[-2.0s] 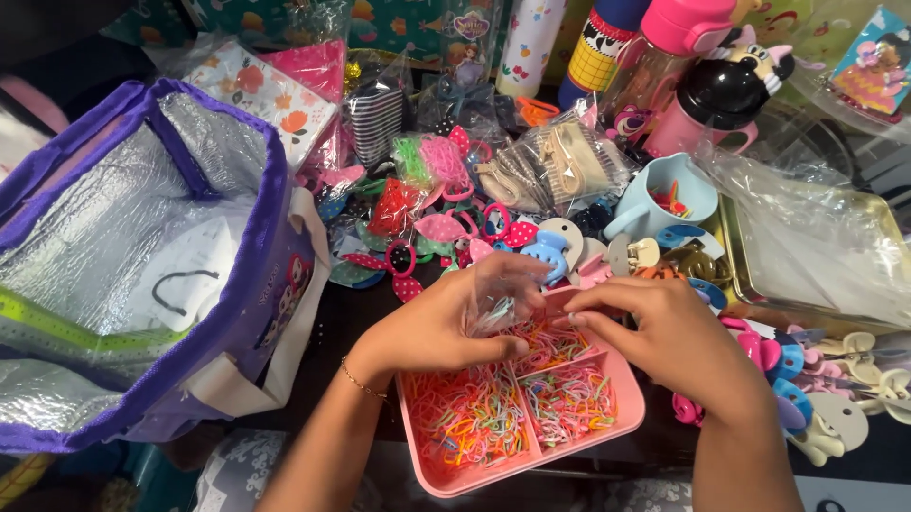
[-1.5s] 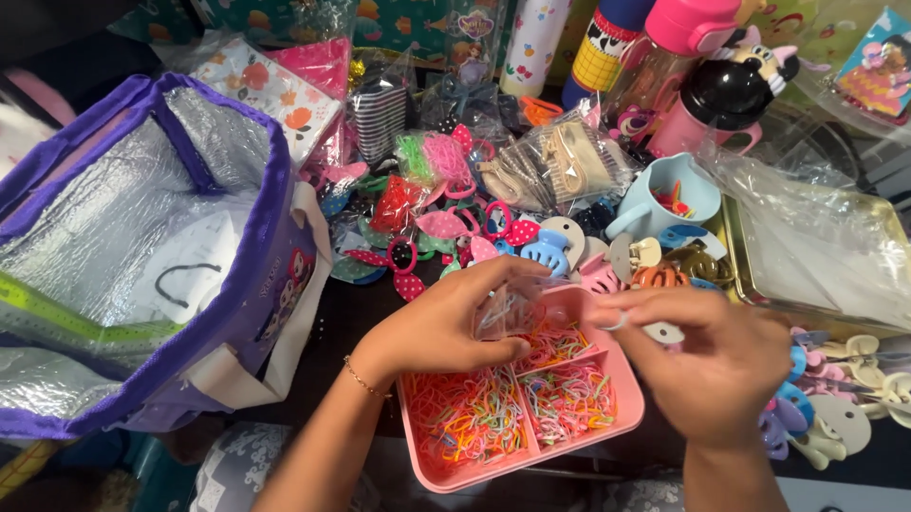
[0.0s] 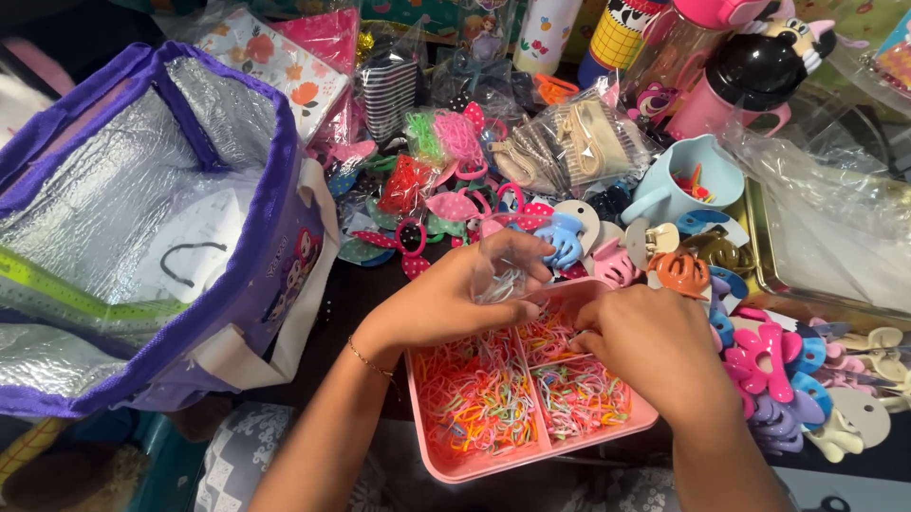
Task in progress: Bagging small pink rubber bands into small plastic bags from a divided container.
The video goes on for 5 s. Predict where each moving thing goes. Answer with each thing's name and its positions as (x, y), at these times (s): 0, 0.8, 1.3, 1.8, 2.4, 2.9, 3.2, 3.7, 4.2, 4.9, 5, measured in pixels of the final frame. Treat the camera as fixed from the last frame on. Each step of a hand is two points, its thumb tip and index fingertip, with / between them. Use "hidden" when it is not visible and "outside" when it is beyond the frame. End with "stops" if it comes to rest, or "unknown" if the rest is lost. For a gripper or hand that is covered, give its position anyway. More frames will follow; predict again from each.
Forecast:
small clear plastic bag: (503, 279) (504, 278) (508, 282) (523, 288) (512, 286) (512, 287) (512, 286) (513, 286) (524, 297) stops
pale blue rubber band: hidden (570, 326) (589, 286) (541, 292) hidden hidden hidden hidden hidden hidden hidden
left hand: (535, 315)/(548, 262) (529, 310)/(548, 263) (526, 316)/(552, 260) (532, 332)/(561, 263) (545, 326)/(560, 253) (544, 329)/(560, 260) (540, 328)/(559, 260) (541, 329)/(557, 262) (539, 330)/(573, 263) (546, 334)/(563, 266) (546, 332)/(566, 268)
right hand: (585, 339)/(584, 341) (583, 327)/(571, 329) (612, 295)/(601, 285) (570, 322)/(547, 293) (631, 336)/(634, 362) (624, 346)/(644, 377) (634, 354)/(624, 363) (617, 296)/(623, 292) (581, 304)/(600, 284) (593, 327)/(590, 336) (579, 330)/(597, 343)

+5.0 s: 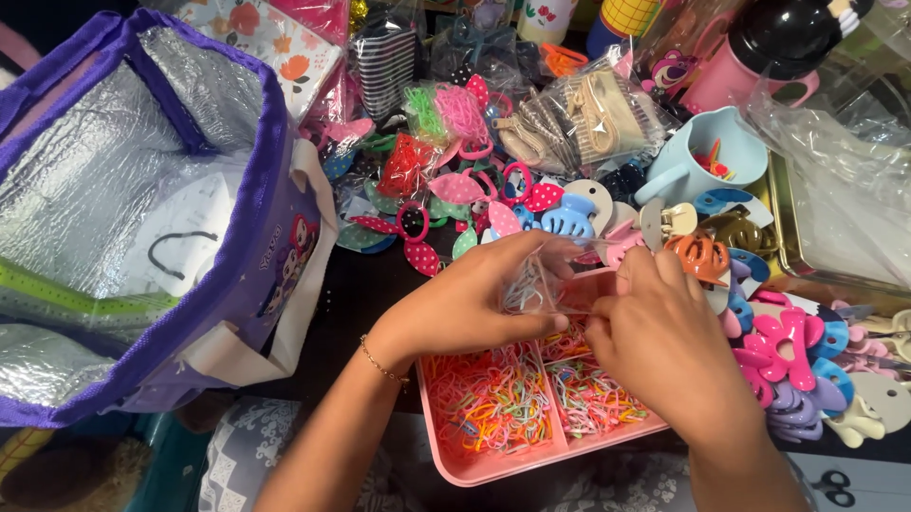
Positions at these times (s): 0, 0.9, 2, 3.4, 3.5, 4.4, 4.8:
small clear plastic bag: (538, 284) (533, 285) (536, 283) (526, 271) stops
left hand: (559, 327)/(579, 257) (562, 326)/(579, 258) (562, 328)/(578, 256) (549, 301)/(573, 240) (550, 303)/(570, 237) (540, 304)/(567, 250) (550, 304)/(569, 251)
right hand: (590, 320)/(609, 333) (602, 309)/(589, 312) (604, 304)/(591, 298) (581, 310)/(584, 313) (568, 310)/(557, 289) (576, 318)/(580, 327) (586, 315)/(580, 304)

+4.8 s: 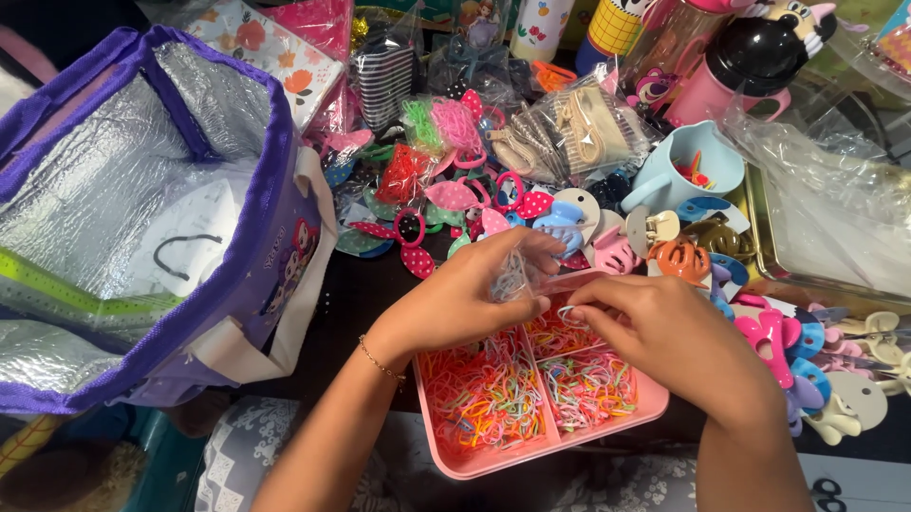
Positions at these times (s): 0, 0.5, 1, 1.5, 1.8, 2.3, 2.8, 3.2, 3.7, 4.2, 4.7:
small clear plastic bag: (515, 274) (525, 286) (511, 271) (513, 272) (513, 274) (512, 274) (518, 282) (530, 289) (544, 276) (567, 270) (546, 344)
pale blue rubber band: (565, 311) (557, 285) hidden hidden hidden hidden hidden hidden hidden hidden hidden
pale blue rubber band: hidden hidden hidden hidden hidden hidden (612, 295) (575, 282) hidden hidden hidden
left hand: (543, 304)/(561, 253) (540, 314)/(565, 261) (542, 297)/(556, 235) (541, 302)/(559, 243) (539, 302)/(558, 247) (542, 304)/(560, 254) (539, 316)/(563, 255) (556, 328)/(571, 264) (531, 304)/(568, 229) (541, 293)/(574, 260) (536, 437)/(602, 313)
right hand: (578, 316)/(573, 306) (570, 299)/(574, 275) (581, 349)/(579, 343) (573, 380)/(564, 385) (583, 379)/(566, 382) (586, 374)/(596, 385) (615, 311)/(616, 292) (559, 291)/(575, 291) (598, 287)/(590, 256) (613, 283)/(616, 278) (593, 372)/(584, 364)

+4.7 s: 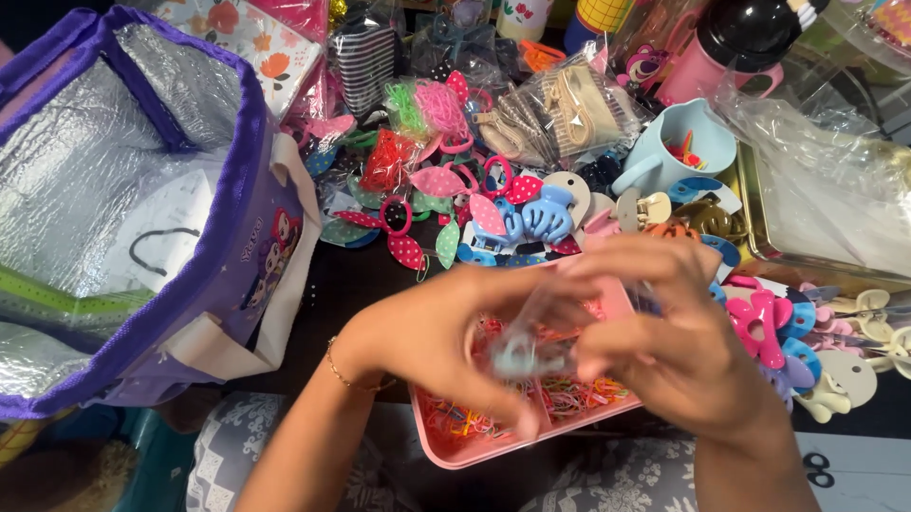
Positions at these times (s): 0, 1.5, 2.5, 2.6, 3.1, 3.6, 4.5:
small clear plastic bag: (538, 338) (517, 284) (525, 298) (525, 298) (528, 300) (535, 307) (540, 313)
pale blue rubber band: hidden hidden (596, 345) (597, 350) (602, 350) (653, 316) hidden
left hand: (529, 436)/(596, 305) (535, 321)/(561, 271) (548, 356)/(570, 295) (547, 355)/(569, 299) (546, 357)/(569, 292) (545, 365)/(576, 274) (547, 373)/(583, 279)
right hand: (586, 367)/(577, 359) (614, 357)/(612, 372) (619, 360)/(624, 363) (624, 364)/(621, 367) (626, 361)/(627, 361) (665, 305)/(672, 293) (634, 299)/(616, 299)

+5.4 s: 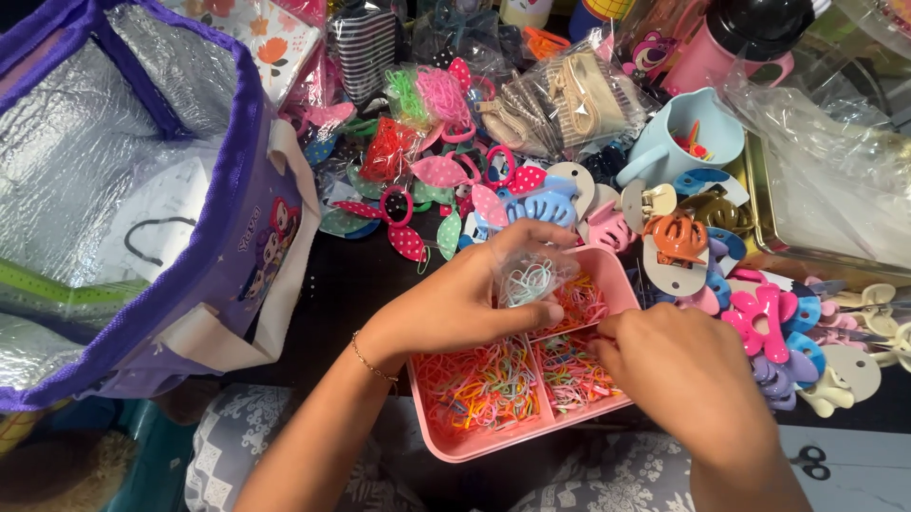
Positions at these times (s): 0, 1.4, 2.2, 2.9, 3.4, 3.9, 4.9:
small clear plastic bag: (532, 277) (537, 280) (538, 284) (552, 301) (551, 291) (550, 293) (534, 265)
pale blue rubber band: hidden hidden (593, 351) (621, 311) (614, 330) (653, 311) hidden
left hand: (553, 313)/(570, 246) (552, 315)/(577, 256) (552, 320)/(579, 267) (566, 349)/(586, 268) (555, 332)/(596, 262) (563, 337)/(590, 262) (559, 298)/(562, 228)
right hand: (607, 342)/(622, 360) (557, 360)/(580, 366) (608, 348)/(598, 353) (622, 280)/(620, 277) (624, 333)/(597, 324) (661, 289)/(665, 291) (566, 398)/(552, 383)

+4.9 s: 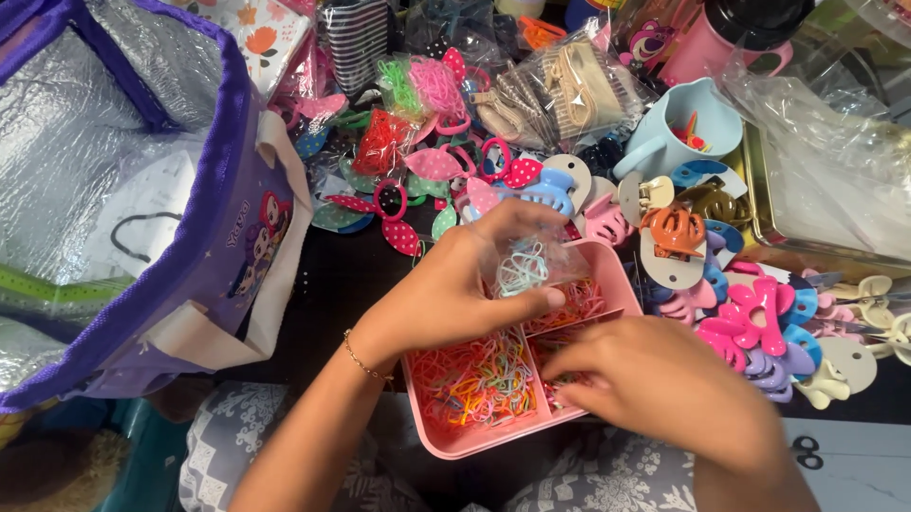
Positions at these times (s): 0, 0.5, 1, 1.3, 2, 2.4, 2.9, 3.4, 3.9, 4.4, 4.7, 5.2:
small clear plastic bag: (534, 265) (535, 267) (539, 270) (538, 272) (553, 298) (545, 270) (536, 265) (539, 269) (539, 270) (538, 272) (538, 275) (569, 301)
pale blue rubber band: hidden hidden hidden hidden hidden hidden hidden hidden hidden hidden (590, 350) (630, 312)
left hand: (559, 299)/(562, 227) (560, 301)/(568, 242) (562, 306)/(570, 247) (564, 309)/(571, 247) (578, 334)/(564, 275) (539, 304)/(586, 240) (545, 297)/(581, 237) (546, 300)/(580, 252) (543, 302)/(578, 253) (543, 301)/(579, 256) (542, 307)/(576, 245) (556, 337)/(591, 263)
right hand: (565, 398)/(551, 383) (602, 346)/(589, 345) (614, 375)/(624, 390) (614, 370)/(617, 375) (636, 314)/(667, 299) (650, 313)/(656, 335) (598, 373)/(600, 360) (604, 344)/(602, 350) (602, 356)/(592, 341) (602, 371)/(604, 384) (614, 364)/(617, 369) (668, 305)/(663, 300)

